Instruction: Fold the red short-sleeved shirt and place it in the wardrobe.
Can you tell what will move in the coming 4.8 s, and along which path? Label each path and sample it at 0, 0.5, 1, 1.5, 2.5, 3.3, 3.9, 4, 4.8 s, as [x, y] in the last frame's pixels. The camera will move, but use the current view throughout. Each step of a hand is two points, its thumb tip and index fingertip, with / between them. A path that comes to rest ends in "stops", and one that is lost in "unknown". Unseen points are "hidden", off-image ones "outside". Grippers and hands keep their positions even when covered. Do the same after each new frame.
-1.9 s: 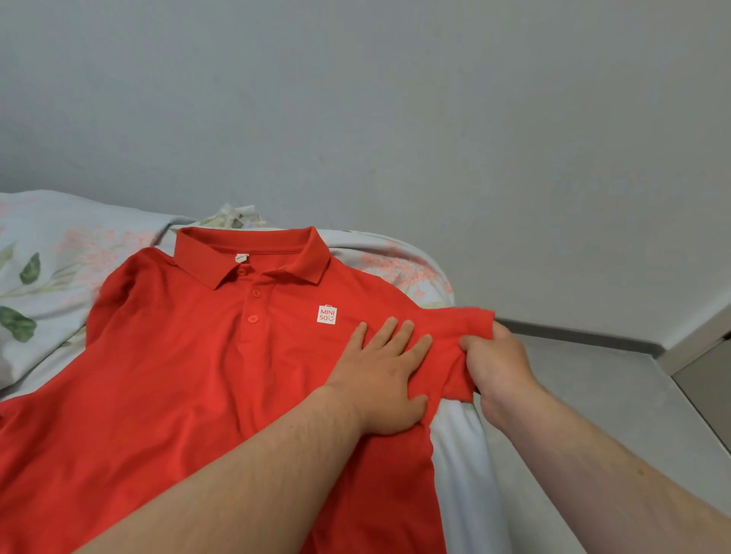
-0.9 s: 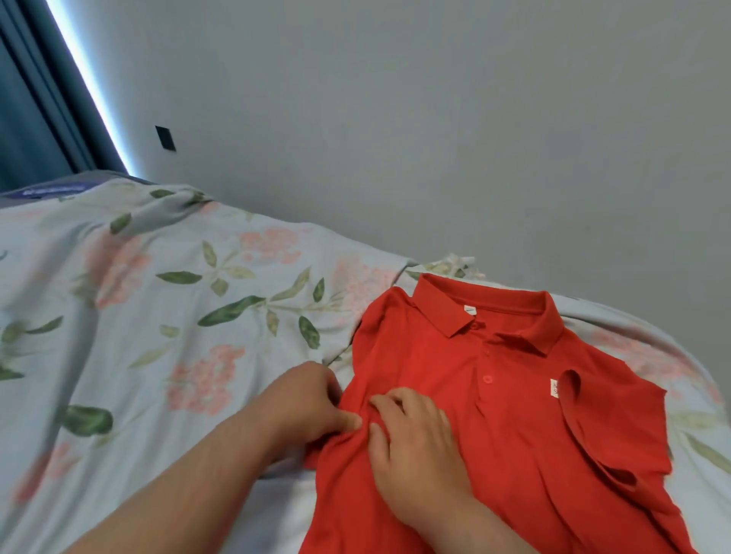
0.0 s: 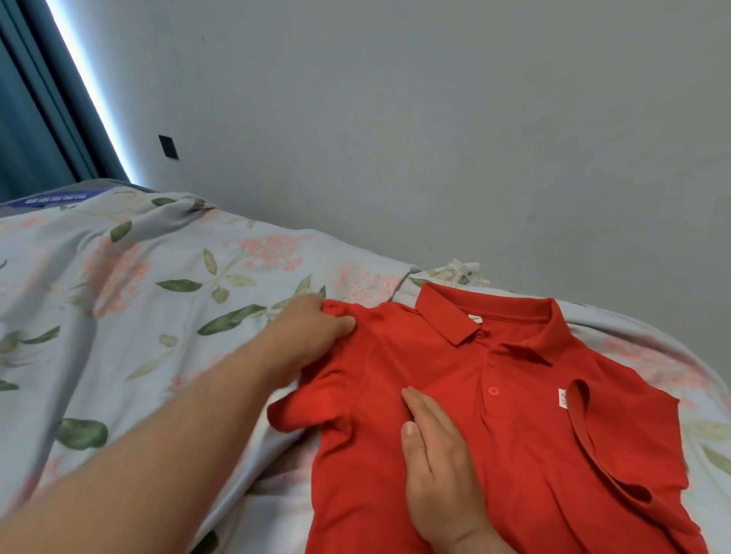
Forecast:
red short-sleeved polo shirt: [503, 514] [502, 511] [502, 519] [500, 524] [497, 523] outside outside outside outside
left hand: [352, 320]/[346, 322] [303, 363]/[270, 391] [315, 346]/[300, 339] [282, 362]/[260, 377] [261, 358]/[261, 354] [380, 380]/[384, 366] outside outside outside
right hand: [404, 424]/[397, 387] [387, 428]/[381, 398] [387, 429]/[383, 399] [387, 434]/[386, 404] [261, 473]/[286, 448] [447, 482]/[438, 478] outside outside outside

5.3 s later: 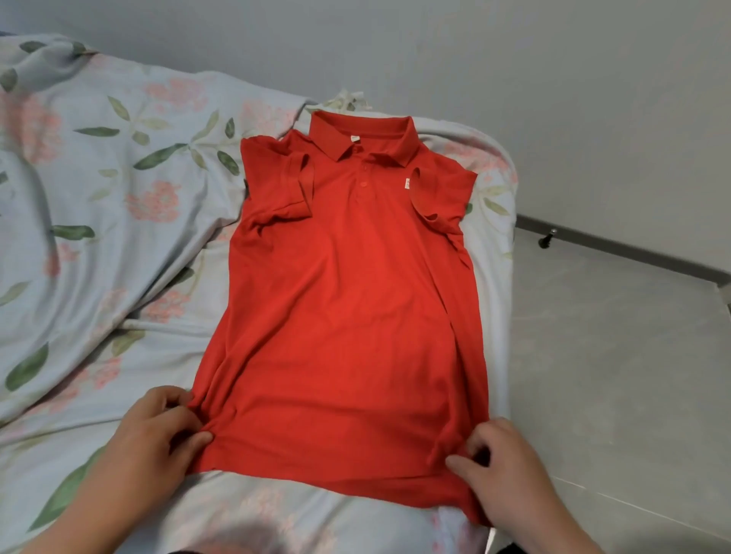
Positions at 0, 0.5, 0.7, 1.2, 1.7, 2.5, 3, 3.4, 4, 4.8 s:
red short-sleeved polo shirt: [352, 314] [349, 316] [347, 306] [352, 249] [346, 368] [348, 270] [344, 269] [353, 275] [373, 241] [345, 166]
left hand: [219, 427]/[199, 442] [166, 446]/[141, 448] [121, 400]/[141, 382] [133, 262]/[153, 248] [150, 426]/[180, 398] [229, 170]/[234, 174] [253, 255]/[237, 260] [356, 203]/[349, 163] [404, 152]/[413, 147] [288, 206]/[288, 181]
right hand: [443, 468]/[469, 467] [477, 499]/[494, 475] [517, 438]/[517, 418] [542, 287]/[528, 281] [525, 425]/[533, 439] [470, 181]/[463, 181] [431, 255]/[439, 259] [439, 270]/[437, 254] [468, 208]/[460, 194] [369, 198]/[352, 205]

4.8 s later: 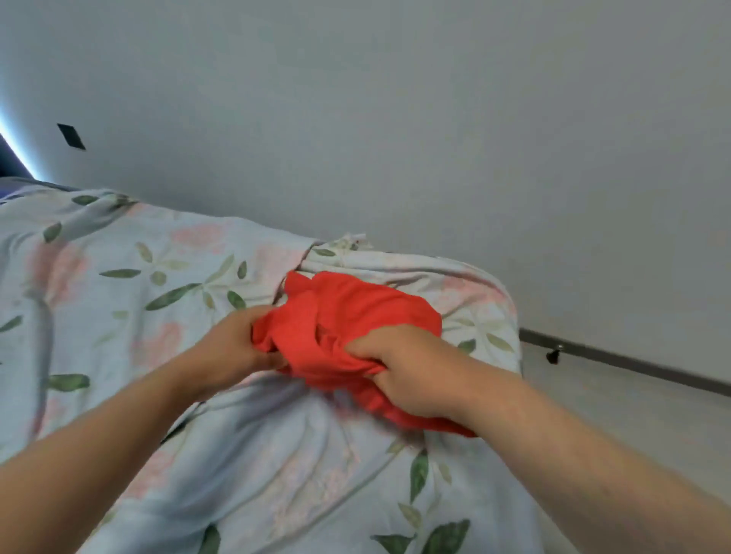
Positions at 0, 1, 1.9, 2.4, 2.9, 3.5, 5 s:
red short-sleeved polo shirt: [348, 331] [344, 451] [328, 433] [348, 415] [343, 416] [334, 410] [327, 416]
left hand: [289, 368]/[292, 340] outside [278, 361]/[268, 382] [296, 345]/[273, 333] [336, 386]/[312, 350] [378, 445]/[362, 388] [255, 370]/[257, 349]
right hand: [372, 369]/[354, 379] outside [414, 378]/[416, 396] [410, 359]/[413, 369] [430, 362]/[431, 389] [410, 391]/[417, 392] [361, 396]/[344, 378]

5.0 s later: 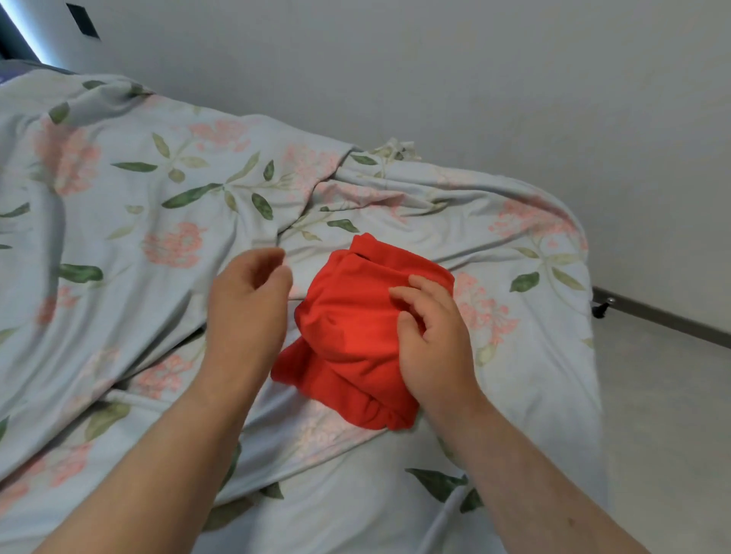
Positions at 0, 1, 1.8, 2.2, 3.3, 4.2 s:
red short-sleeved polo shirt: [365, 331] [375, 338] [445, 312] [457, 313] [455, 317] hidden
left hand: [284, 268]/[287, 244] [363, 289]/[323, 306] [430, 260]/[431, 275] [433, 270]/[423, 301] [420, 278]/[409, 297] unknown
right hand: [407, 313]/[388, 291] [414, 317]/[423, 299] [485, 278]/[485, 277] [496, 286]/[487, 296] [477, 298]/[481, 304] unknown

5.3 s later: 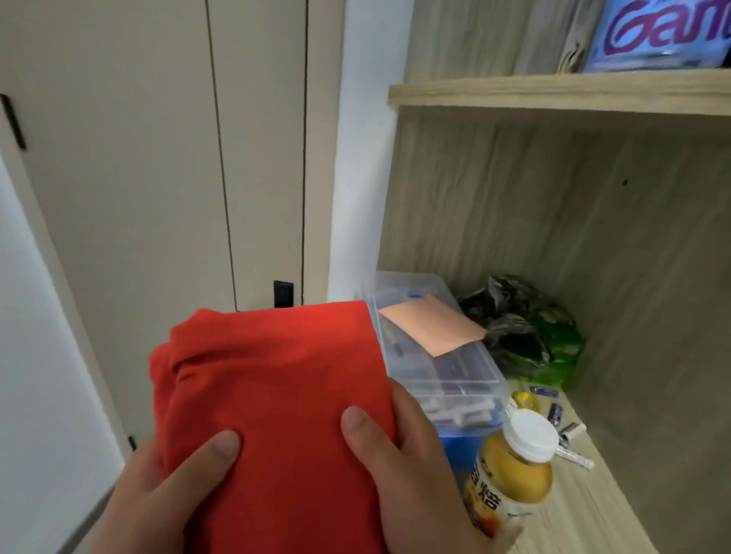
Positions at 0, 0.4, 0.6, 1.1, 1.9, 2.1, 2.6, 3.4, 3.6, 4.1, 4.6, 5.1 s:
red short-sleeved polo shirt: [280, 440] [372, 447] [541, 539] hidden hidden hidden hidden outside outside outside outside outside
right hand: [337, 416]/[343, 373] [448, 485]/[457, 400] outside/[652, 491] unknown

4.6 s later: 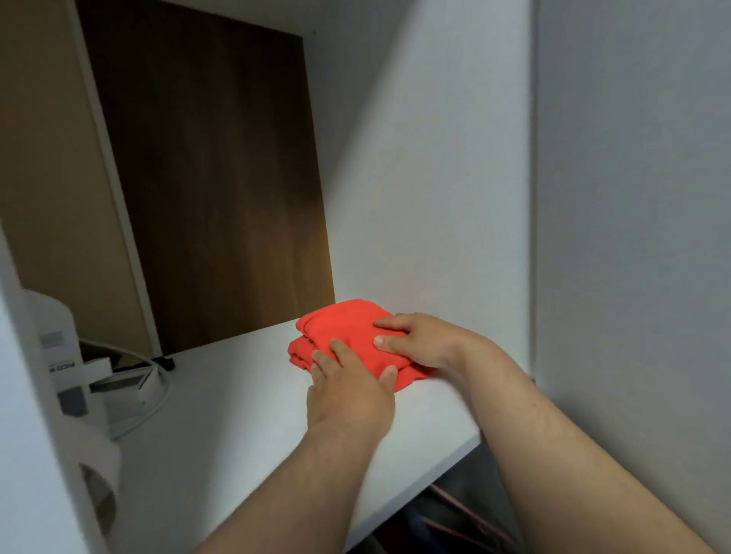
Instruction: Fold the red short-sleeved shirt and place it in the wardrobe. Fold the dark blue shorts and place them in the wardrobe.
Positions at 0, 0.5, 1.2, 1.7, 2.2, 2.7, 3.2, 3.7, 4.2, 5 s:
red short-sleeved polo shirt: [356, 340] [335, 326] [318, 313] [318, 307] [316, 304] [313, 312] [313, 312] [313, 312] hidden hidden
left hand: [390, 361]/[332, 336] [331, 320]/[299, 315] [318, 314]/[293, 313] [317, 308]/[297, 305] [319, 322]/[291, 329] [391, 344]/[382, 323] [493, 416]/[480, 359] [524, 511]/[514, 453] unknown
right hand: [372, 340]/[373, 321] [351, 327]/[365, 306] [338, 306]/[350, 315] [344, 307]/[348, 312] [349, 305]/[355, 299] [449, 336]/[444, 311] [546, 481]/[525, 418] outside/[590, 477] unknown

